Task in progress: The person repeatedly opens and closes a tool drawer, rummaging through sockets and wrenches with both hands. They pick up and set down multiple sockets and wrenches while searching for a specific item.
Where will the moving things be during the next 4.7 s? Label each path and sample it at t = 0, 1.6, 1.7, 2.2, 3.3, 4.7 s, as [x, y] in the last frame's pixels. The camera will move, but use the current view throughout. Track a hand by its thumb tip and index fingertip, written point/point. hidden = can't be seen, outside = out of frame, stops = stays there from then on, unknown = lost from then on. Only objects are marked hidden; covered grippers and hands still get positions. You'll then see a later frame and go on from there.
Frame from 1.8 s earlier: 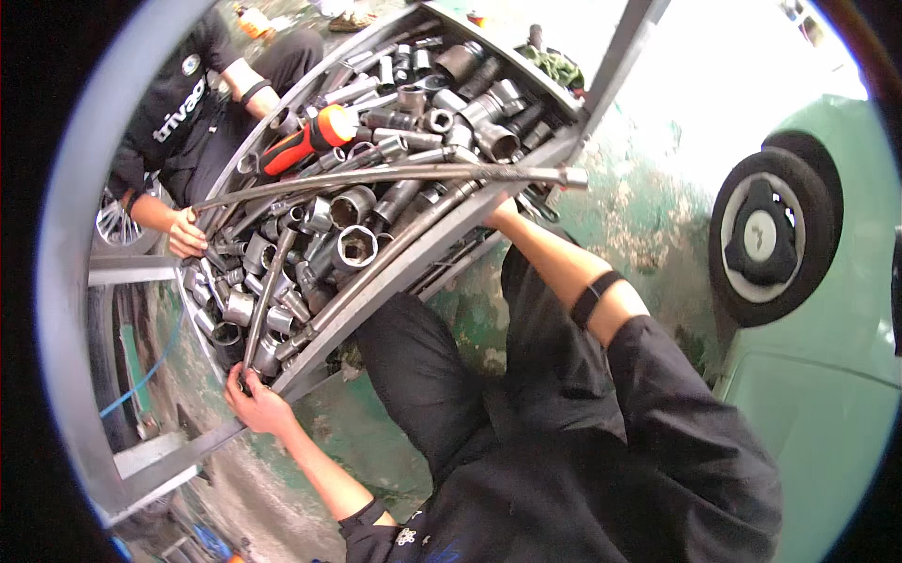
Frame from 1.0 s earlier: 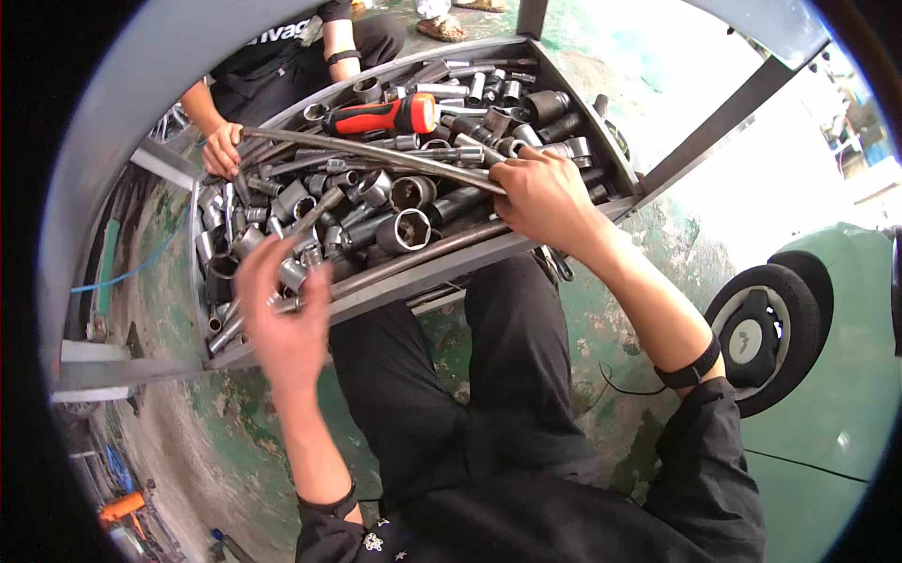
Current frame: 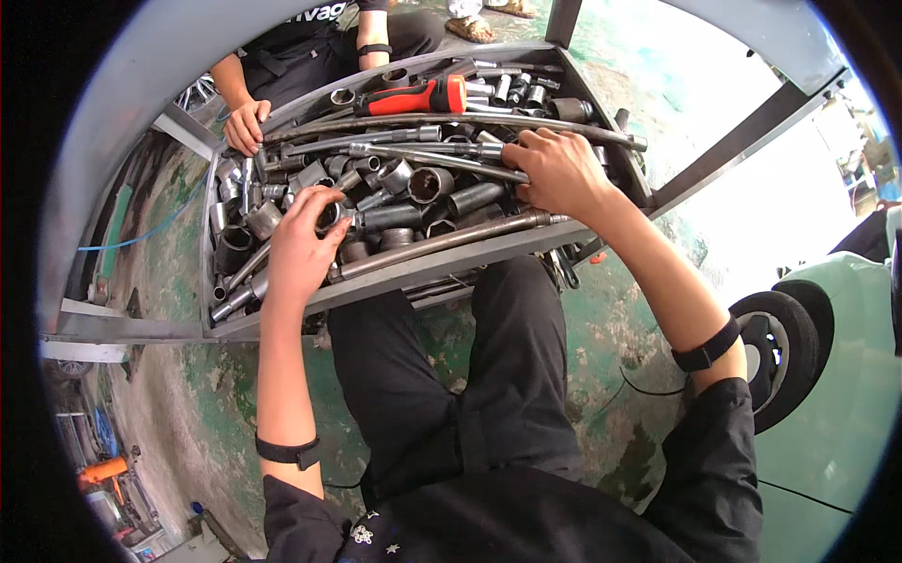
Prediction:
dark grey deep socket: [392, 217] [374, 200] [362, 194] [295, 219] hidden hidden
large steel socket: hidden hidden hidden [342, 211] [335, 219] [323, 216]
left hand: [345, 221]/[336, 199] [353, 215]/[336, 191] [340, 210]/[322, 188] [293, 231]/[276, 217] [356, 221]/[350, 204] [339, 212]/[331, 201]
right hand: [522, 188]/[510, 157] [527, 184]/[528, 162] [526, 184]/[529, 163] [524, 180]/[536, 168] [456, 197]/[445, 180] [452, 210]/[471, 204]

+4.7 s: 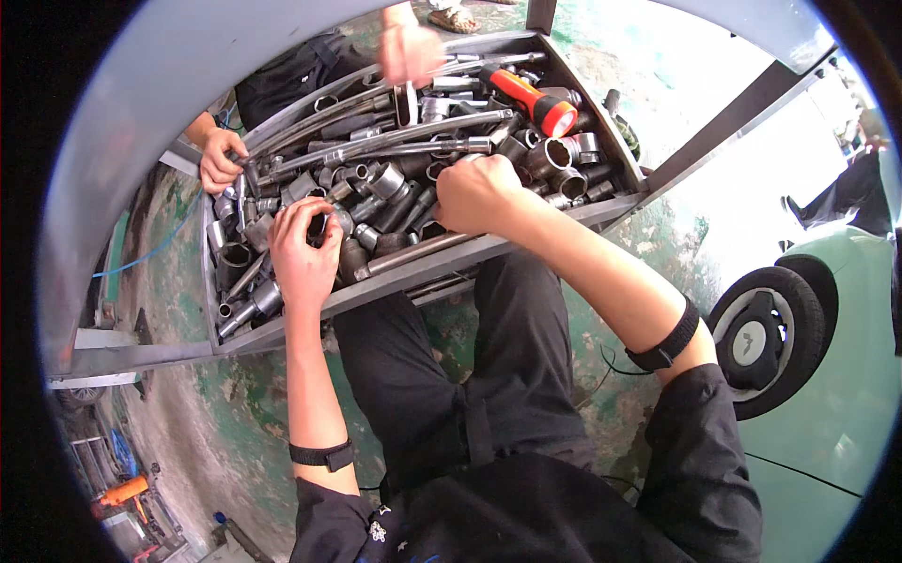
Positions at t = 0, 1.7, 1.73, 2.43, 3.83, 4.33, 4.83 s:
large steel socket: [318, 225] [319, 208] [317, 210] [250, 252] [265, 223] [264, 223] [265, 242]
left hand: [333, 220]/[324, 210] [338, 213]/[302, 199] [333, 211]/[295, 201] [250, 220]/[235, 234] [272, 212]/[246, 221] [271, 213]/[247, 222] [273, 214]/[267, 230]
right hand: [445, 209]/[463, 201] [452, 171]/[450, 160] [437, 181]/[433, 169] [387, 235]/[368, 221] [488, 159]/[477, 147] [393, 213]/[396, 211] [419, 209]/[404, 201]

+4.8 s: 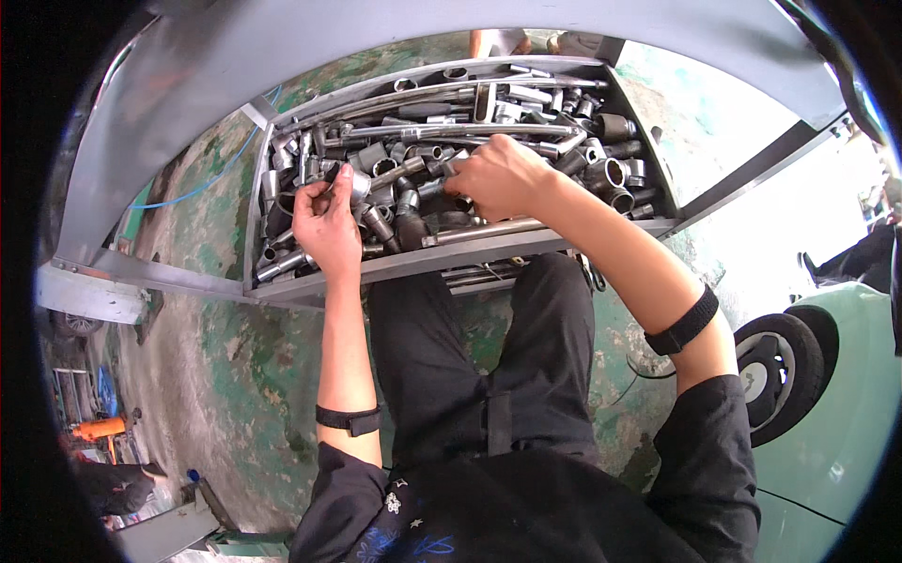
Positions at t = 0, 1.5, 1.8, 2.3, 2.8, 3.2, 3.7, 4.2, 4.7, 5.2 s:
slim chrome deep socket: hidden hidden hidden [361, 250] [358, 250] [391, 199] hidden hidden hidden hidden
dark steel deep socket: hidden [343, 205] [343, 205] [343, 205] [343, 205] [343, 205] [353, 211] [412, 163] hidden hidden
short steel extension bar: hidden [301, 226] [301, 226] [301, 226] [301, 226] [301, 226] [301, 226] [301, 226] [323, 218] [418, 174]
left hand: [344, 171]/[333, 186] [363, 247]/[347, 217] [361, 252]/[341, 216] [294, 224]/[292, 219] [337, 258]/[332, 257] [309, 262]/[306, 263] [330, 272]/[320, 267] [328, 277]/[322, 264] [324, 275]/[321, 266] [332, 278]/[324, 267]
right hand: [481, 199]/[467, 188] [390, 228]/[383, 153] [408, 231]/[392, 154] [494, 136]/[497, 120] [400, 248]/[397, 234] [443, 194]/[439, 167] [392, 221]/[343, 184] [443, 152]/[422, 145] [383, 199]/[364, 171] [507, 139]/[494, 122]

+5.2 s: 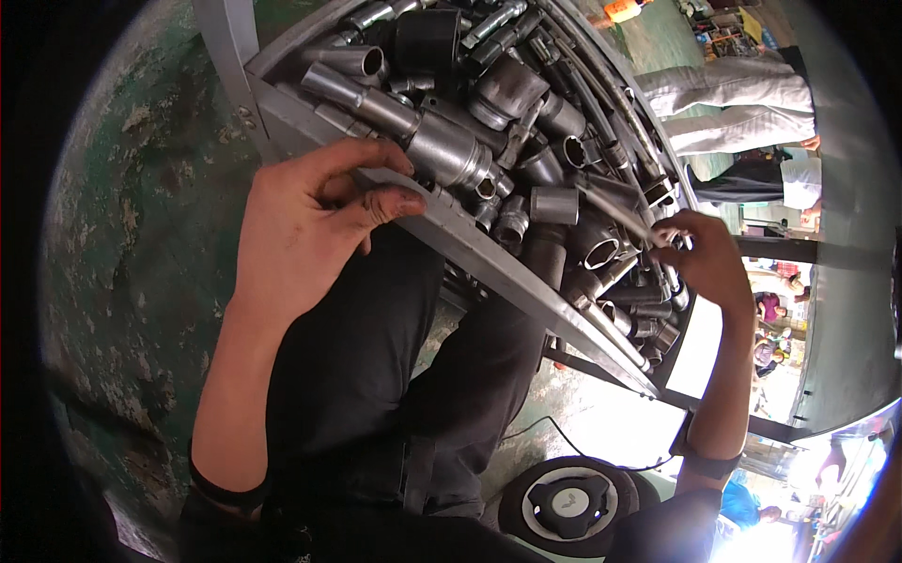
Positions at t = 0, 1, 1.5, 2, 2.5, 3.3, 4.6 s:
thick satin steel socket: [447, 149] [613, 208] hidden hidden hidden hidden hidden
chrome deep socket: hidden [424, 110] [443, 141] [462, 179] [519, 314] [621, 210] hidden
grooved chrome deep socket: hidden [355, 125] [354, 124] [357, 126] [360, 128] [360, 128] [373, 114]
left hand: [401, 194]/[396, 164] [343, 147]/[326, 104] [344, 127]/[337, 98] [377, 203]/[369, 128] [523, 365]/[506, 298] [304, 283]/[301, 255] [239, 279]/[245, 280]
right hand: [658, 254]/[660, 227] [604, 253]/[649, 228] [486, 183]/[501, 157] [508, 244]/[517, 163] [435, 319]/[454, 245] [653, 194]/[665, 190] [405, 138]/[412, 102]

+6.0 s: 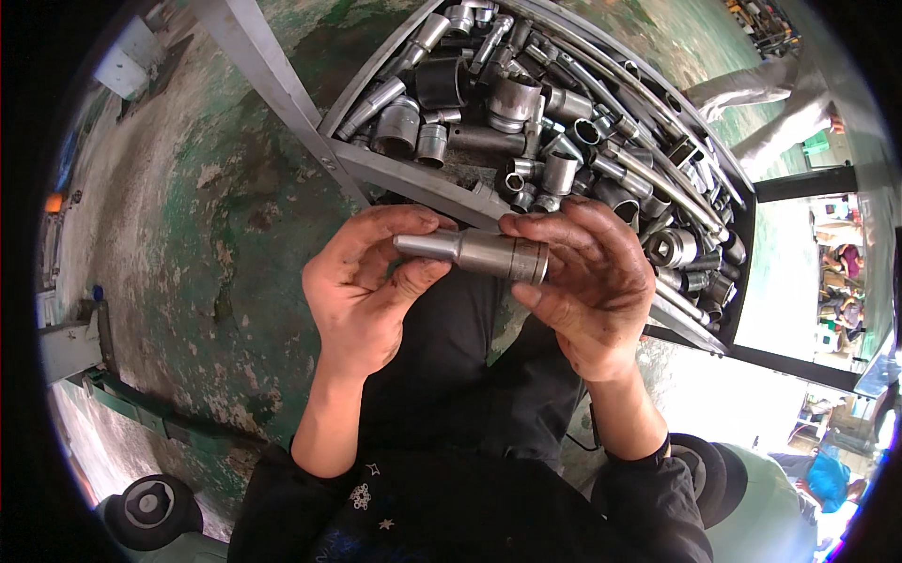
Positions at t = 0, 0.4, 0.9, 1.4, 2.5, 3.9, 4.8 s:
long chrome deep socket: [371, 106] [371, 106] [371, 106] [403, 110] [510, 158] hidden hidden
large black impact socket: [440, 83] [440, 83] [440, 83] [440, 83] [440, 83] [501, 163] [501, 160]
left hand: [440, 271]/[425, 224] [455, 276]/[444, 246] [476, 253]/[473, 238] [421, 253]/[418, 235] [492, 275]/[492, 254] [487, 139]/[473, 126] [489, 151]/[470, 151]
right hand: [518, 305]/[562, 198] [518, 296]/[548, 200] [544, 130]/[549, 101] [450, 108]/[440, 85] [556, 171]/[510, 124] [558, 67]/[527, 60] [560, 84]/[561, 77]

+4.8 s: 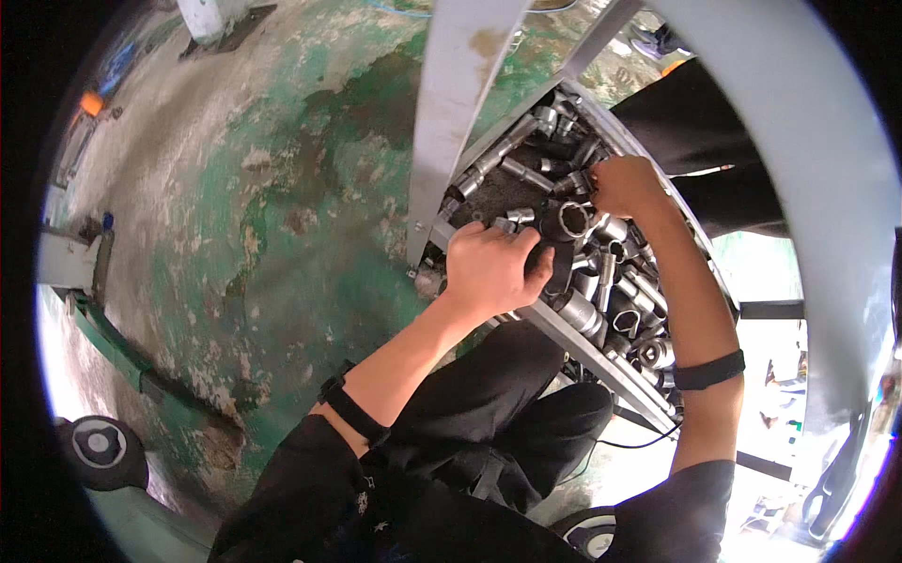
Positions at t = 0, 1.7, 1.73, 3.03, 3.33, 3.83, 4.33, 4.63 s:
dull steel deep socket: hidden [602, 220] [604, 231] hidden [560, 293] [596, 130] hidden hidden
left hand: [543, 253]/[528, 248] [537, 246]/[526, 231] [541, 247]/[529, 228] [520, 300]/[522, 269] [535, 298]/[537, 273] [508, 229]/[511, 211] [514, 233]/[514, 218] [514, 235]/[515, 219]
right hand: [605, 198]/[607, 190] [600, 240]/[580, 200] [604, 255]/[582, 207] [605, 345]/[617, 299] [586, 317]/[595, 290] [595, 150]/[607, 125] [605, 138]/[602, 155] [575, 128]/[574, 111]

